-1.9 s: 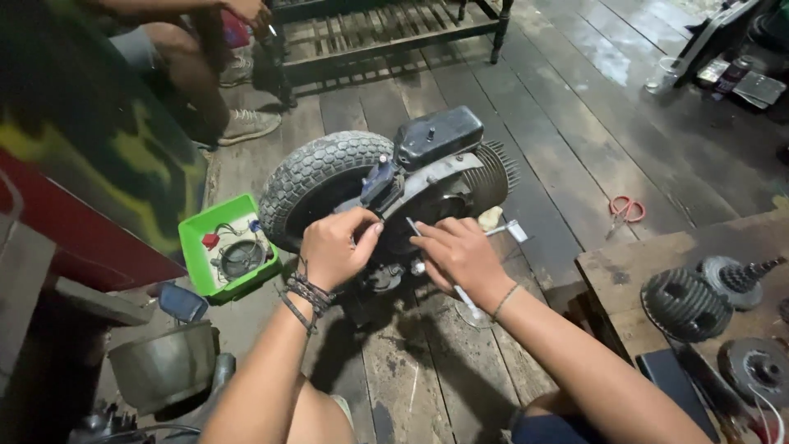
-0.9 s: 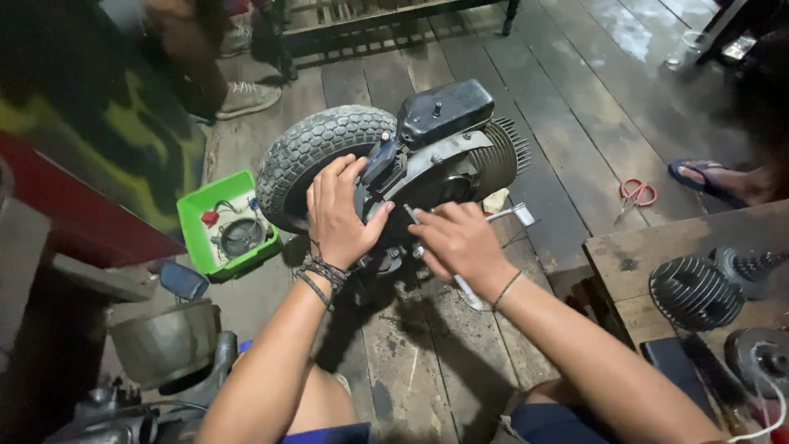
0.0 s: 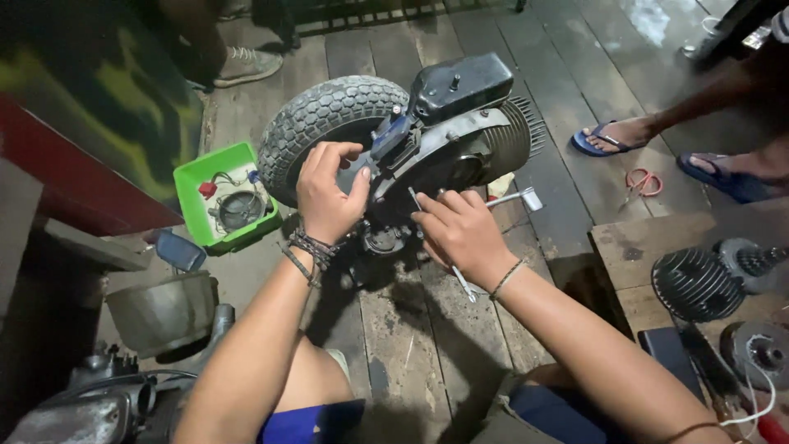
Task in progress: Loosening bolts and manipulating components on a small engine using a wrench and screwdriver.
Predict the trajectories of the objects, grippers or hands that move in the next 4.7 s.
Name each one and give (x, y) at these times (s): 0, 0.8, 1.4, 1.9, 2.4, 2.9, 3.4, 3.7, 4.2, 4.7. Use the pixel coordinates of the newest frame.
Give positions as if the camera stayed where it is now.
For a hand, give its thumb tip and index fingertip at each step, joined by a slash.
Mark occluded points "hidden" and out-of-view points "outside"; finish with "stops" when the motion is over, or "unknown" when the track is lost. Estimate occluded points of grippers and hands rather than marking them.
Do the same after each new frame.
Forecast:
long thin metal tool: (441, 244) (465, 225) (442, 233) (469, 215) (444, 233) (435, 240) (478, 218) (467, 227) (437, 247) (434, 246)
left hand: (365, 168)/(361, 150) (372, 170)/(368, 150) (376, 159)/(367, 144) (382, 161)/(373, 145) (375, 158)/(365, 143) (368, 158)/(359, 143) (378, 165)/(369, 150) (366, 162)/(357, 147) (360, 164)/(352, 157) (356, 165)/(347, 159)
right hand: (423, 230)/(417, 217) (446, 206)/(438, 196) (426, 221)/(419, 202) (437, 205)/(428, 190) (428, 218)/(418, 200) (416, 221)/(411, 206) (461, 193)/(451, 182) (446, 205)/(441, 194) (417, 227)/(412, 219) (415, 229)/(415, 217)

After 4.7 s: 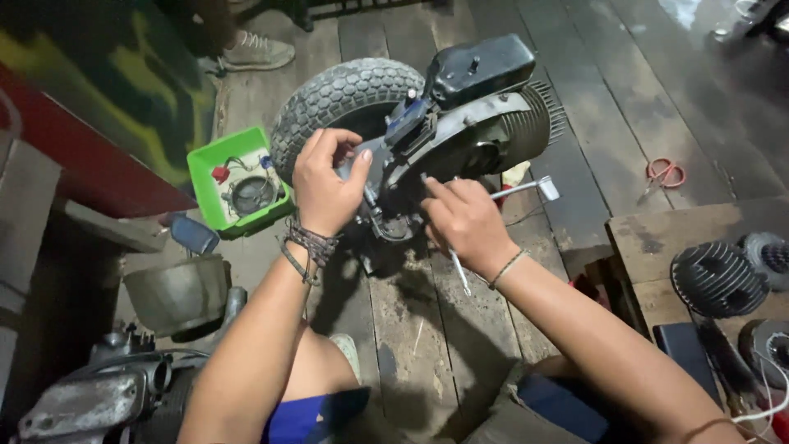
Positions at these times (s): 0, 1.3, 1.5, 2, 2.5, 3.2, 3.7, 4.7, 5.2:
long thin metal tool: (446, 234) (431, 236) (443, 237) (436, 238) (466, 225) (502, 205) (534, 183) (515, 194) (473, 218)
left hand: (368, 151)/(359, 144) (378, 160)/(370, 150) (371, 158)/(364, 150) (371, 160)/(364, 151) (374, 160)/(364, 150) (388, 158)/(376, 159) (399, 145)/(389, 145) (382, 141)/(375, 140) (381, 143)/(373, 143)
right hand: (427, 217)/(427, 204) (412, 223)/(415, 215) (422, 215)/(422, 208) (415, 219)/(416, 212) (450, 200)/(447, 191) (480, 175)/(474, 172) (505, 158)/(491, 159) (488, 166)/(479, 167) (443, 195)/(437, 194)

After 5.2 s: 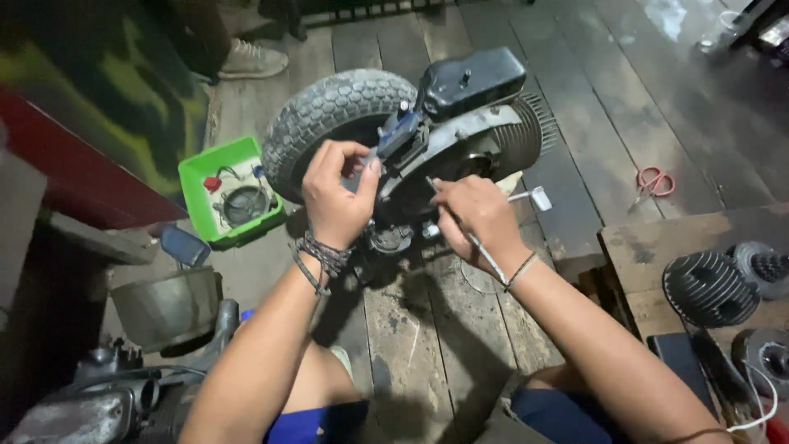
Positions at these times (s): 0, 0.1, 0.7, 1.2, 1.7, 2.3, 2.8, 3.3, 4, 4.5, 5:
long thin metal tool: (467, 231) (485, 221) (457, 236) (474, 224) (442, 250) (447, 247) (491, 209) (437, 244) (459, 229) (511, 215) (536, 193)
left hand: (375, 157)/(367, 156) (376, 157)/(368, 157) (389, 169)/(381, 165) (388, 172)/(382, 172) (375, 164)/(369, 165) (351, 157)/(347, 157) (360, 155)/(356, 155) (382, 162)/(377, 160) (373, 162)/(369, 160) (367, 161)/(363, 159) (375, 161)/(370, 159)
right hand: (437, 207)/(432, 206) (455, 192)/(450, 190) (433, 211)/(428, 208) (448, 198)/(451, 193) (419, 231)/(418, 220) (423, 229)/(425, 221) (470, 179)/(463, 180) (423, 216)/(414, 210) (451, 199)/(437, 193) (491, 186)/(478, 186) (503, 170)/(487, 172)

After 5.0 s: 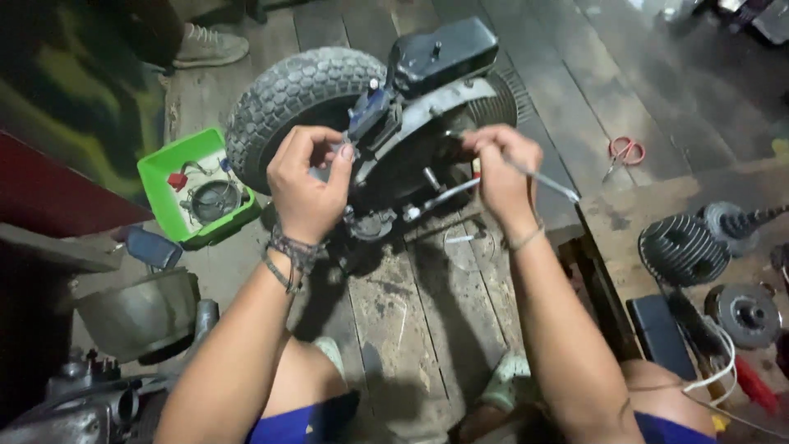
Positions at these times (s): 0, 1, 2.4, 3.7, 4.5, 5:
long thin metal tool: (514, 165) (465, 196) (409, 249) (443, 233) (438, 230) (432, 236)
left hand: (345, 142)/(340, 141) (340, 137)/(333, 136) (329, 190)/(332, 182) (355, 190)/(346, 187) stops
right hand: (480, 144)/(463, 147) (439, 163)/(429, 168) (392, 226)/(381, 226) (423, 215)/(415, 217) (416, 215)/(405, 216) (413, 218)/(403, 217)

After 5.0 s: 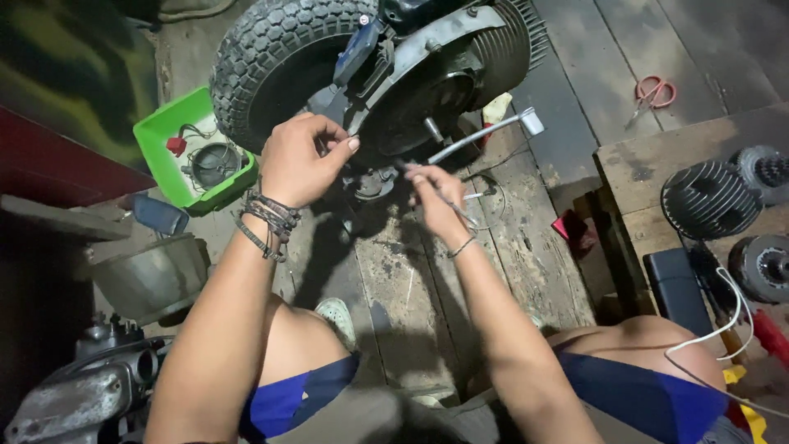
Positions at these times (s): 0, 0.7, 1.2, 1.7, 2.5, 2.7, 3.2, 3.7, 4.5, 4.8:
long thin metal tool: (436, 194) (408, 209) (430, 205) (408, 210) (394, 222) (429, 213) (415, 219) (420, 219) (451, 193) (466, 170)
left hand: (351, 143)/(344, 141) (349, 144)/(344, 141) (348, 143)/(341, 141) (350, 144)/(345, 142) (351, 146)/(344, 142) (349, 146)/(345, 143) (350, 144)/(339, 147) (349, 146)/(336, 149) (348, 146)/(335, 150) (346, 142)/(325, 116)
right hand: (416, 176)/(406, 175) (389, 187)/(378, 184) (416, 183)/(406, 181) (392, 190)/(381, 189) (380, 201)/(370, 199) (419, 189)/(410, 185) (395, 195)/(385, 195) (409, 195)/(402, 186) (439, 173)/(435, 167) (464, 158)/(446, 161)

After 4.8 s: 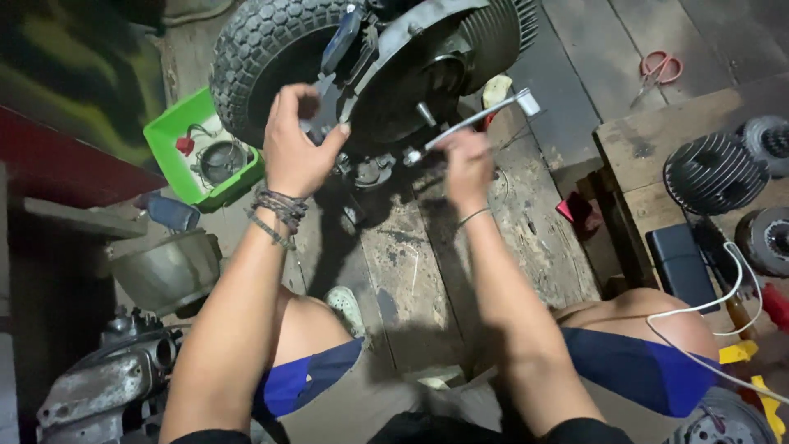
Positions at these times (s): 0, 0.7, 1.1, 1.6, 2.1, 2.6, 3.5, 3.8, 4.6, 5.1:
long thin metal tool: (464, 153) (523, 105) (520, 115) (506, 137) (511, 152) (516, 162) (429, 168) (413, 177) (398, 176) (398, 175)
scooter engine with attached wheel: (366, 52) (366, 61) (357, 62) (352, 67) stops
left hand: (342, 127)/(320, 102) (319, 70)/(299, 33) (308, 64)/(289, 29) (281, 73)/(268, 35) (282, 84)/(256, 55) (327, 128)/(325, 124) (316, 132)/(310, 122) (325, 136)/(319, 123) (314, 127)/(314, 119) (312, 131)/(313, 119)
right hand: (461, 141)/(443, 145) (516, 87)/(520, 106) (514, 95)/(517, 110) (500, 121)/(502, 132) (518, 130)/(497, 149) (535, 132)/(490, 130) (415, 131)/(405, 129) (395, 143)/(384, 130) (379, 142)/(365, 130) (377, 140)/(361, 126)

